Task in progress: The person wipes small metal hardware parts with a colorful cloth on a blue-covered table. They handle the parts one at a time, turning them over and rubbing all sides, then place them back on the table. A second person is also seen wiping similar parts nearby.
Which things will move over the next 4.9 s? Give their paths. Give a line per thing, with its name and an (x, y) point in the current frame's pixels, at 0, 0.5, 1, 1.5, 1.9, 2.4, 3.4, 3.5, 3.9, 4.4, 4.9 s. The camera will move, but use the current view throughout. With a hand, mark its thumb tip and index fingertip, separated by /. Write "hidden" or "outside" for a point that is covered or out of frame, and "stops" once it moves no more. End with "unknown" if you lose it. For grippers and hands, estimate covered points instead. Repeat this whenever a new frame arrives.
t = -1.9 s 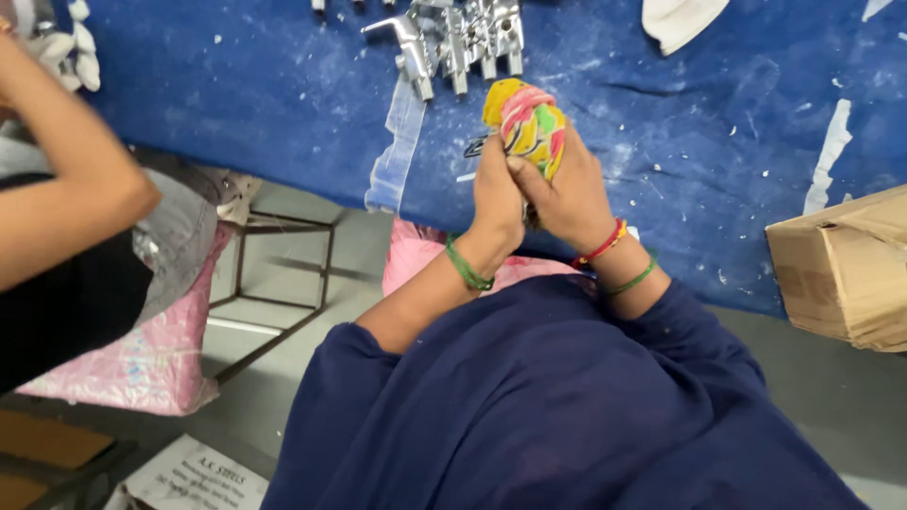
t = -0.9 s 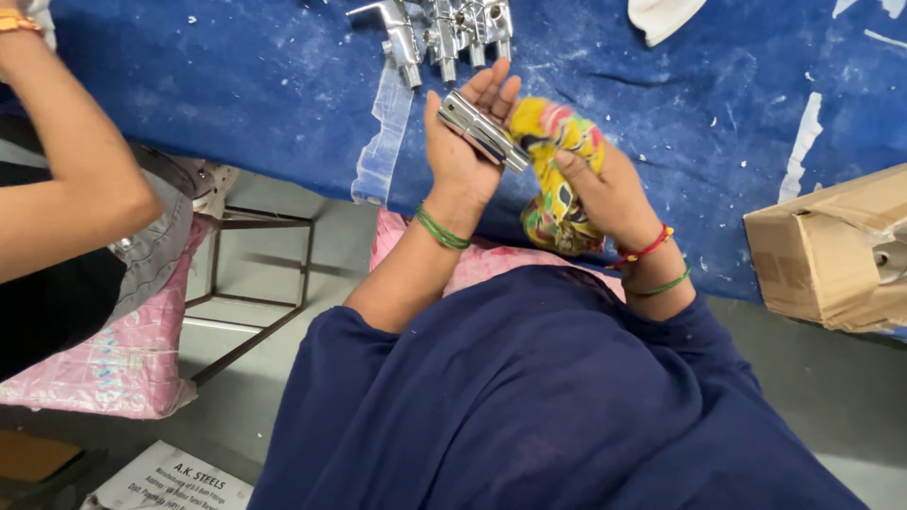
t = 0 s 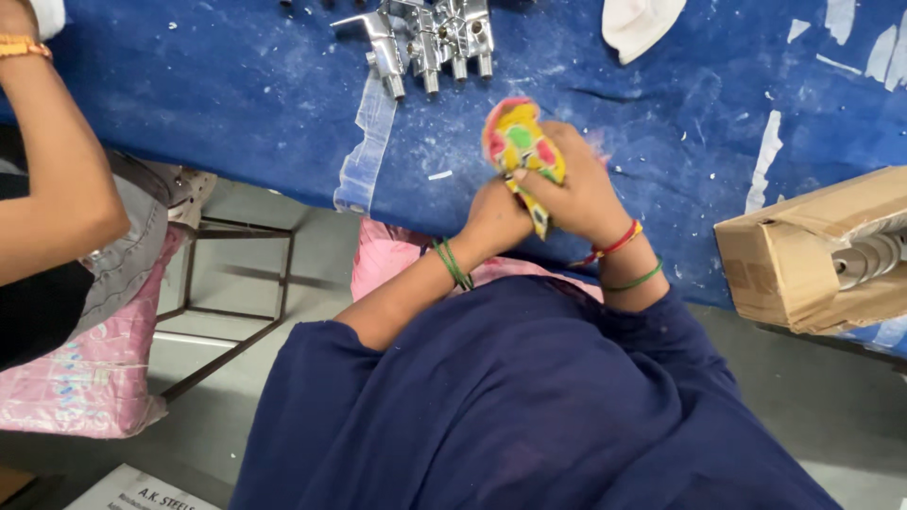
yellow patterned cloth: (519, 147) (522, 132) (583, 117) (552, 115) (534, 159) (550, 129) (479, 132) (486, 132) (487, 162) (461, 199) (499, 186)
chrome angle valve: hidden hidden (545, 188) (493, 167) (454, 151) (518, 146) (459, 174) (472, 170) (461, 163) (419, 155) (289, 96)
left hand: (549, 198)/(544, 184) (534, 204)/(529, 186) (541, 210)/(552, 176) (491, 141)/(524, 124) (416, 116)/(464, 100) (501, 152)/(521, 135) (450, 156)/(482, 133) (447, 159)/(478, 137) (411, 146)/(453, 121) (368, 138)/(411, 116) (317, 123)/(276, 93)
right hand: (517, 175)/(526, 130) (523, 161)/(522, 126) (593, 126)/(601, 101) (506, 188)/(519, 136) (560, 200)/(544, 168) (535, 154)/(554, 104) (483, 146)/(487, 125) (495, 127)/(487, 112) (476, 194)/(475, 139) (453, 209)/(451, 176) (513, 155)/(504, 136)

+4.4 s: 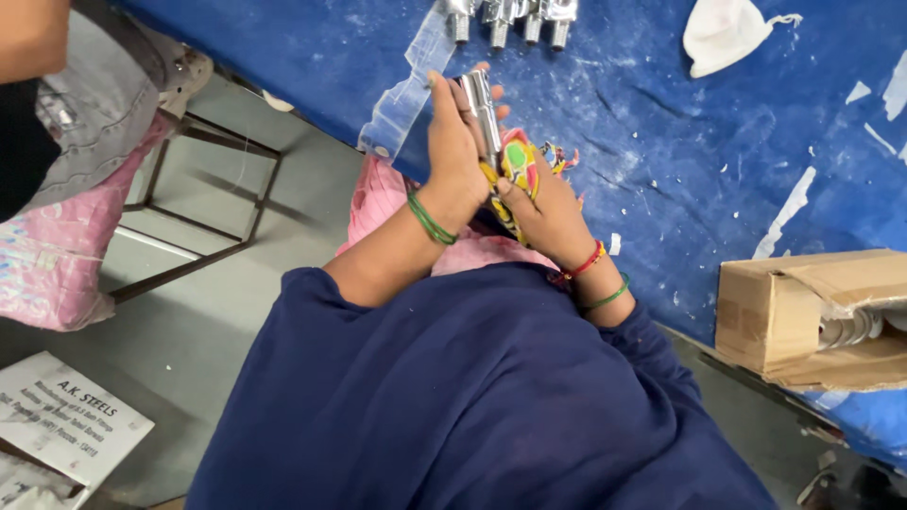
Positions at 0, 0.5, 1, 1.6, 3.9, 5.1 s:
yellow patterned cloth: (517, 173) (551, 171) (549, 167) (552, 166) (564, 170) (592, 133)
chrome angle valve: (480, 113) (361, 4) (333, 7) outside hidden hidden
chrome angle valve: (461, 17) (461, 17) (461, 17) (461, 17) (461, 17) outside
left hand: (435, 79)/(484, 70) (381, 45)/outside (354, 20)/outside (340, 10)/outside outside (473, 1)/outside
right hand: (507, 181)/(512, 146) (578, 143)/(571, 121) (581, 146)/(574, 122) (586, 143)/(579, 120) (598, 157)/(602, 132) (617, 120)/(622, 88)

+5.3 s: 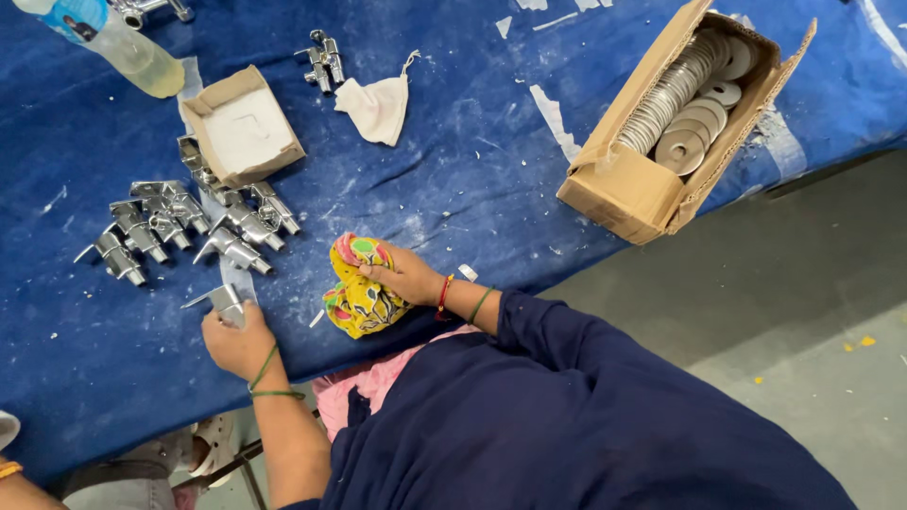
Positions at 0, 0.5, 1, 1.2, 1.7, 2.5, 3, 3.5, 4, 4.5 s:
yellow patterned cloth: (363, 288) (323, 310) (334, 323) (336, 326) (385, 317) (362, 322) (356, 328) (360, 323) (388, 324) (327, 320)
chrome angle valve: (225, 303) hidden hidden hidden (343, 325) hidden hidden hidden (345, 310) hidden
left hand: (250, 305)/(224, 310) (268, 322)/(302, 281) (281, 330)/(313, 288) (285, 326)/(316, 289) (287, 332)/(312, 290) (300, 321)/(338, 282) (291, 339)/(318, 292) (293, 335)/(327, 286) (290, 330)/(314, 283) (311, 322)/(331, 285)
right hand: (363, 270)/(352, 248) (315, 298)/(305, 276) (297, 318)/(303, 297) (310, 334)/(316, 304) (380, 311)/(382, 287) (321, 318)/(325, 290) (315, 336)/(310, 311) (326, 316)/(328, 287) (401, 339)/(375, 341) (336, 345)/(313, 316)

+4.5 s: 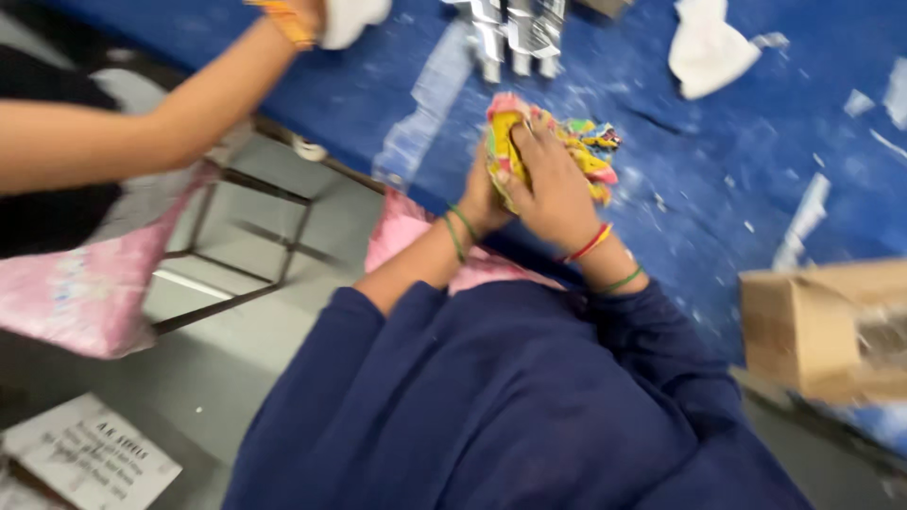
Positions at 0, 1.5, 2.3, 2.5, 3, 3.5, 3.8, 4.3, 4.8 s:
yellow patterned cloth: (536, 146) (603, 152) (612, 134) (604, 149) (620, 124) (630, 161) (630, 186) (623, 179) (582, 154)
chrome angle valve: hidden (583, 177) (605, 196) (594, 197) (605, 189) (600, 179) (595, 184) (552, 132) (542, 142)
left hand: (493, 129)/(541, 118) (598, 197)/(595, 171) (596, 220)/(606, 194) (592, 222)/(599, 198) (600, 216)/(597, 194) (610, 200)/(596, 159) (612, 213)/(591, 158) (556, 114)/(559, 120) (539, 110)/(562, 109)
right hand: (516, 173)/(530, 129) (607, 170)/(618, 139) (608, 126)/(616, 116) (595, 145)/(612, 129) (646, 111)/(627, 113) (635, 164)/(623, 133) (627, 181)/(605, 162) (671, 145)/(627, 130) (563, 129)/(573, 112)

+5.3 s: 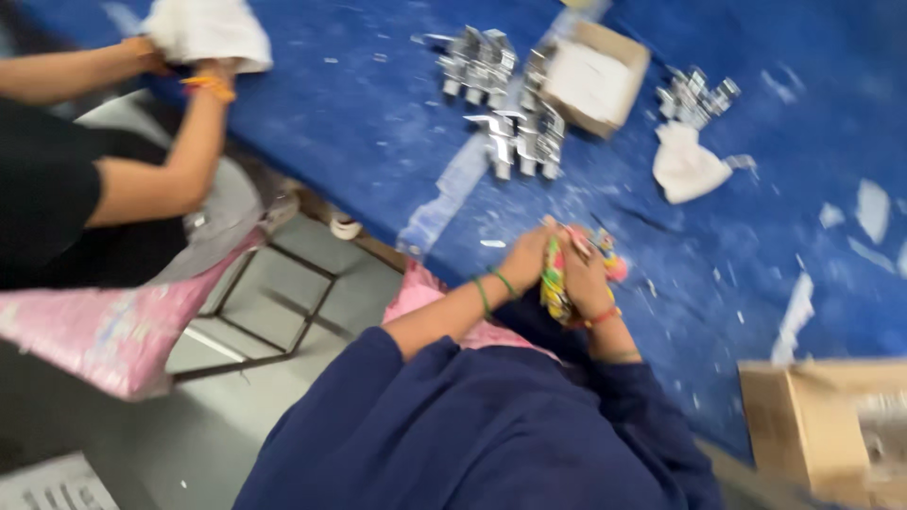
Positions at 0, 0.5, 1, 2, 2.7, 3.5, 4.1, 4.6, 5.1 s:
yellow patterned cloth: (571, 272) (553, 280) (550, 285) (540, 274) (530, 261) (542, 266) (561, 252) (571, 258) (558, 223)
chrome angle valve: (533, 242) (526, 249) (543, 244) (507, 246) (493, 222) (489, 230) (499, 221) (509, 212) (519, 226)
left hand: (552, 227)/(563, 231) (524, 216)/(548, 238) (533, 230)/(550, 239) (504, 206)/(529, 233) (476, 203)/(507, 224) (496, 190)/(527, 218) (518, 216)/(531, 213) (495, 197)/(533, 207) (507, 207)/(522, 187)
right hand: (562, 236)/(555, 232) (558, 241)/(549, 234) (554, 247)/(560, 218) (547, 249)/(542, 221) (522, 250)/(537, 230) (525, 258)/(540, 223) (519, 195)/(566, 156) (494, 265)/(526, 211) (592, 234)/(604, 226)

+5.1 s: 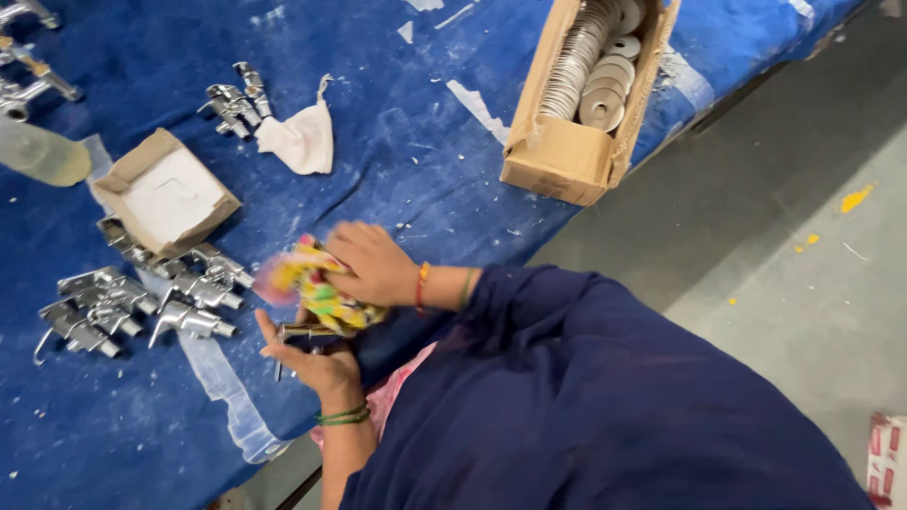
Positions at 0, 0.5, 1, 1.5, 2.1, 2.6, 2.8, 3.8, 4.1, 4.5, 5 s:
yellow patterned cloth: (320, 285) (308, 322) (321, 313) (323, 310) (351, 302) (363, 294) (365, 296) (361, 291) (343, 271) (342, 269) (366, 252)
chrome angle valve: (302, 334) hidden hidden hidden (304, 342) (312, 321) (320, 320) (365, 316) (370, 312) (366, 308) (359, 311)
left hand: (267, 355)/(267, 311) (278, 345)/(285, 317) (263, 365)/(279, 303) (256, 345)/(280, 310) (265, 356)/(286, 298) (306, 312)/(323, 285) (292, 319)/(320, 289) (333, 304)/(368, 302) (342, 325)/(382, 304) (349, 326)/(384, 308) (394, 329)/(368, 306)
right hand: (331, 280)/(329, 261) (275, 348)/(274, 336) (304, 325)/(309, 317) (297, 349)/(284, 328) (329, 335)/(354, 324) (341, 328)/(341, 302) (354, 323)/(345, 300) (337, 314)/(327, 291) (332, 293)/(334, 272) (333, 278)/(333, 266) (339, 250)/(329, 240)

